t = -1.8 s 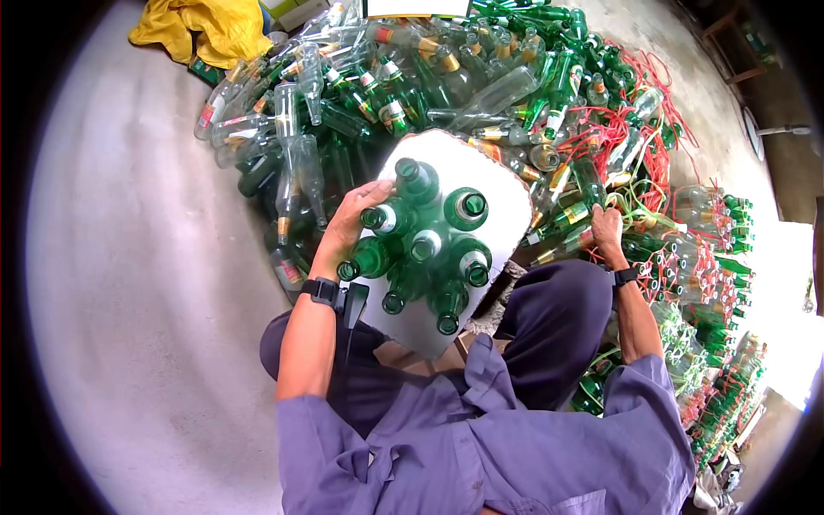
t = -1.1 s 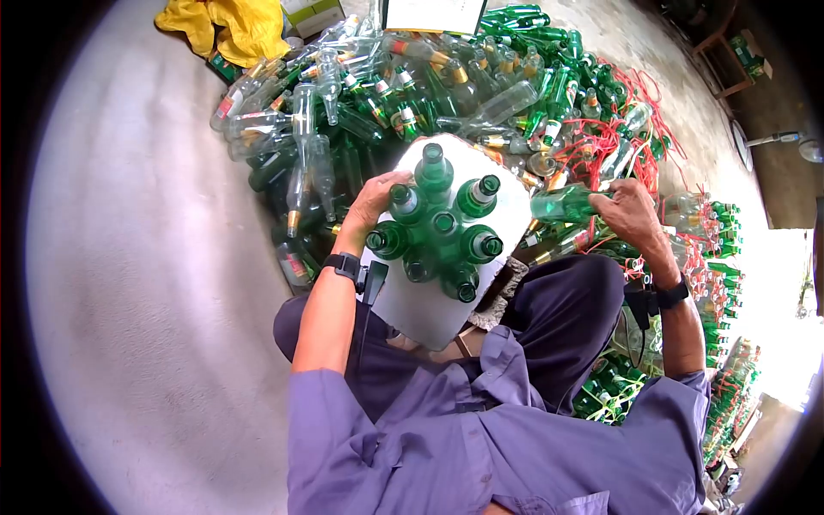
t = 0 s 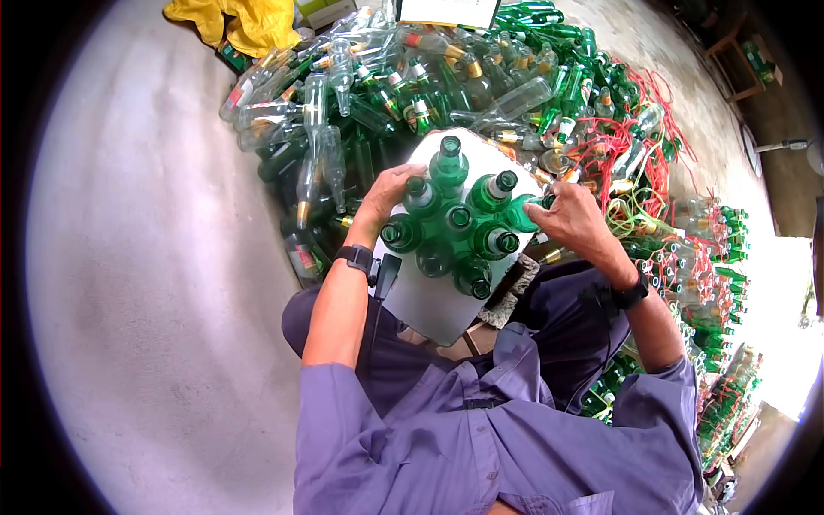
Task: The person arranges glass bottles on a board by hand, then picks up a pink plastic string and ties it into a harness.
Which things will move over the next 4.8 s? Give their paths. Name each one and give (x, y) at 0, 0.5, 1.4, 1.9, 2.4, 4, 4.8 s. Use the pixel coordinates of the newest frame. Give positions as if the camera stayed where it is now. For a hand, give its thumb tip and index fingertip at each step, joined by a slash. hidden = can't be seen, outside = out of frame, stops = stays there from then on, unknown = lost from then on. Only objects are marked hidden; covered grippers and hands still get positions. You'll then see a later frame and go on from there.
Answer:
left hand: (417, 167)/(428, 166) (422, 168)/(432, 164) (429, 155)/(441, 157) (427, 159)/(441, 158) (425, 156)/(442, 161) (411, 169)/(430, 174) (408, 159)/(425, 169)
right hand: (532, 201)/(555, 206) (548, 206)/(539, 211) (524, 178)/(502, 185) (527, 176)/(499, 185) (532, 175)/(497, 186) (487, 230)/(462, 236) (504, 236)/(470, 245)

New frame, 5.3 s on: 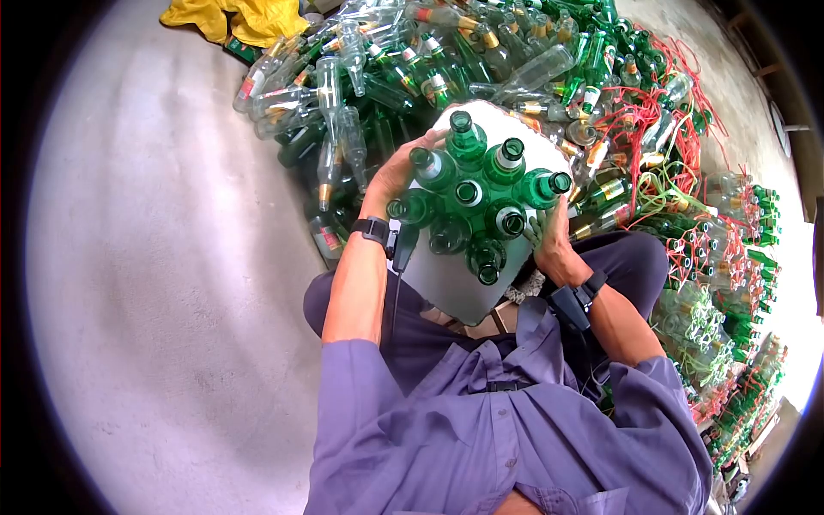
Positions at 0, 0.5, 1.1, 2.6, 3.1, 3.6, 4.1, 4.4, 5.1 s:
green glass bottle with gold label: (605, 193) (605, 193) (605, 193) (605, 193) (617, 199) (619, 207) (612, 192) (613, 206) (617, 265)
left hand: (433, 127)/(453, 132) (438, 126)/(460, 123) (433, 128)/(457, 136) (436, 147)/(440, 139) (435, 146)/(443, 141) (436, 137)/(444, 137) (432, 139)/(436, 139) (438, 134)/(444, 139) (442, 149)/(446, 137)
right hand: (562, 190)/(547, 192) (553, 182)/(525, 183) (573, 179)/(535, 173) (572, 206)/(568, 211) (601, 213)/(596, 220) (629, 220)/(626, 235) (624, 185)/(630, 197) (620, 204)/(628, 217) (622, 271)/(628, 282)

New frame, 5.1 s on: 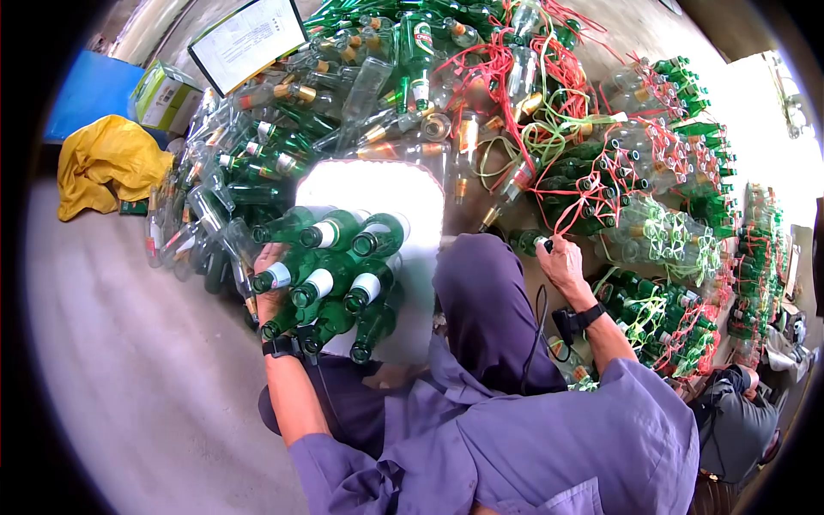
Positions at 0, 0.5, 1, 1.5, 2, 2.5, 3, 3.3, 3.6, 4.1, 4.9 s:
pink plastic string: (487, 70) (487, 70) (487, 70) (487, 70) (478, 72) (472, 75) (458, 83) (470, 95) (477, 129) (510, 201) (443, 264)
left hand: (288, 245)/(290, 229) (287, 247)/(289, 232) (278, 238)/(288, 237) (287, 253)/(290, 238) (284, 244)/(290, 235) (283, 241)/(291, 236) (281, 240)/(288, 235) (278, 237)/(289, 233) (275, 242)/(282, 237) (220, 265)/(226, 255) (419, 378)/(381, 297)
right hand: (539, 241)/(551, 248) (550, 244)/(562, 248) (559, 239)/(572, 233) (509, 176)/(512, 169) (446, 91)/(443, 87) (447, 92)/(439, 96) (439, 83)/(418, 92) (539, 89)/(522, 91) (572, 143)/(562, 159) (627, 181)/(571, 156) unknown

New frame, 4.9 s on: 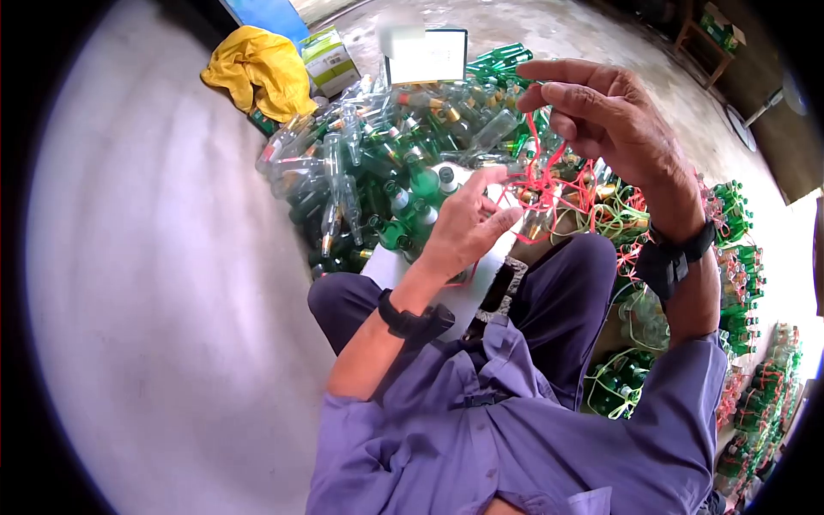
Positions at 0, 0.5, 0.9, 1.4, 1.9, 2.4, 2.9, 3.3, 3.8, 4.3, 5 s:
pink plastic string: (538, 188) (499, 219) (473, 226) (473, 238) (497, 235) (494, 261) (485, 260) (492, 267) (491, 270) (488, 268) (483, 268)
left hand: (521, 205)/(511, 174) (459, 144)/(478, 155) (342, 141)/(386, 144) (380, 285)/(391, 272) (430, 293)/(432, 279) (491, 262)/(499, 260) (473, 260)/(476, 264) (478, 263)/(479, 272) (473, 270)/(474, 271) (474, 277)/(473, 273) (470, 261)/(470, 255)
right hand: (552, 84)/(526, 74) (544, 140)/(519, 111) (510, 221)/(501, 205) (531, 181)/(516, 191) (560, 178)/(546, 195) (533, 216)/(520, 238) (556, 214)/(537, 228) (546, 225)/(529, 239) (519, 248)/(515, 253) (497, 269)/(494, 272) (506, 265)/(494, 261)

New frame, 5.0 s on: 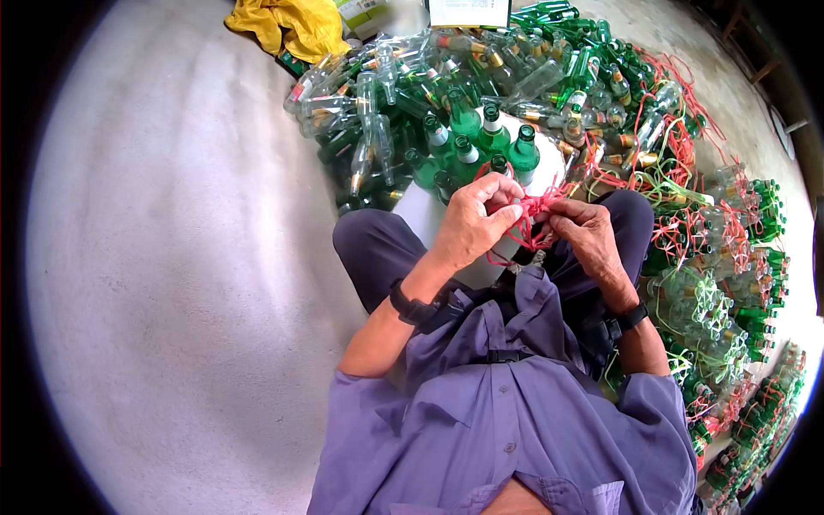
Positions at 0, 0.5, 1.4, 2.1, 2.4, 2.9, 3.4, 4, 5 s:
pink plastic string: (533, 212) (541, 210) (555, 191) (568, 212) (569, 218) (581, 200) (550, 217) (528, 223) (532, 229)
left hand: (519, 203)/(520, 197) (524, 207)/(527, 191) (538, 185)/(537, 195) (497, 152)/(503, 148) (395, 129)/(417, 128) (335, 164)/(342, 164) (544, 223)/(534, 194) (482, 201)/(492, 194) (492, 205)/(496, 208)
right hand: (555, 213)/(542, 207) (573, 195)/(558, 191) (593, 163)/(585, 155) (630, 176)/(621, 178) (624, 182)/(617, 183) (649, 176)/(641, 175) (574, 203)/(565, 207) (578, 208)/(573, 216) (562, 234)/(554, 248)

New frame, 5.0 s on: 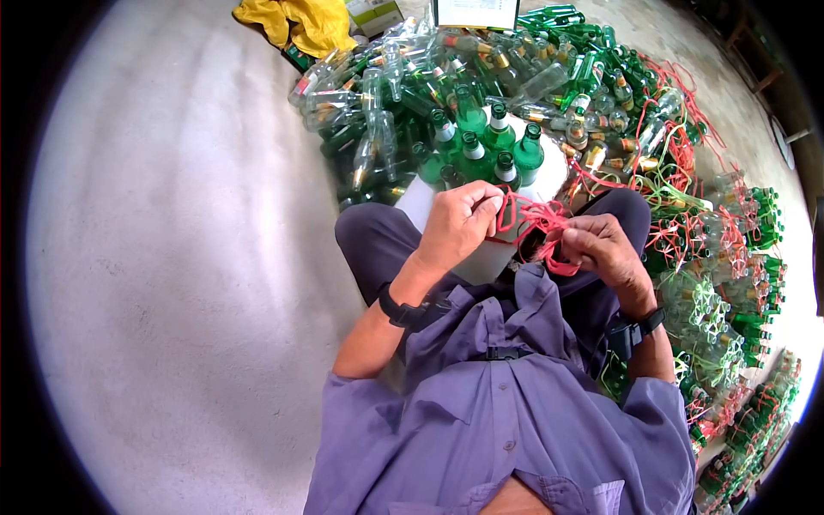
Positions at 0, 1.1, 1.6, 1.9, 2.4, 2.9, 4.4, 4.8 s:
pink plastic string: (538, 223) (517, 231) (506, 224) (519, 215) (525, 188) (504, 204) (489, 262) (502, 225)
left hand: (499, 198)/(503, 201) (489, 210)/(496, 209) (464, 200)/(466, 200) (462, 212)/(463, 206) (412, 190)/(417, 189) (439, 184)/(448, 186) (425, 236)/(442, 231) (432, 231)/(433, 228)
right hand: (568, 228)/(559, 243) (563, 254)/(550, 233) (567, 227)/(564, 210) (603, 189)/(601, 176) (680, 154)/(658, 152) (603, 178)/(589, 171) (526, 238)/(520, 242) (576, 191)/(568, 201)

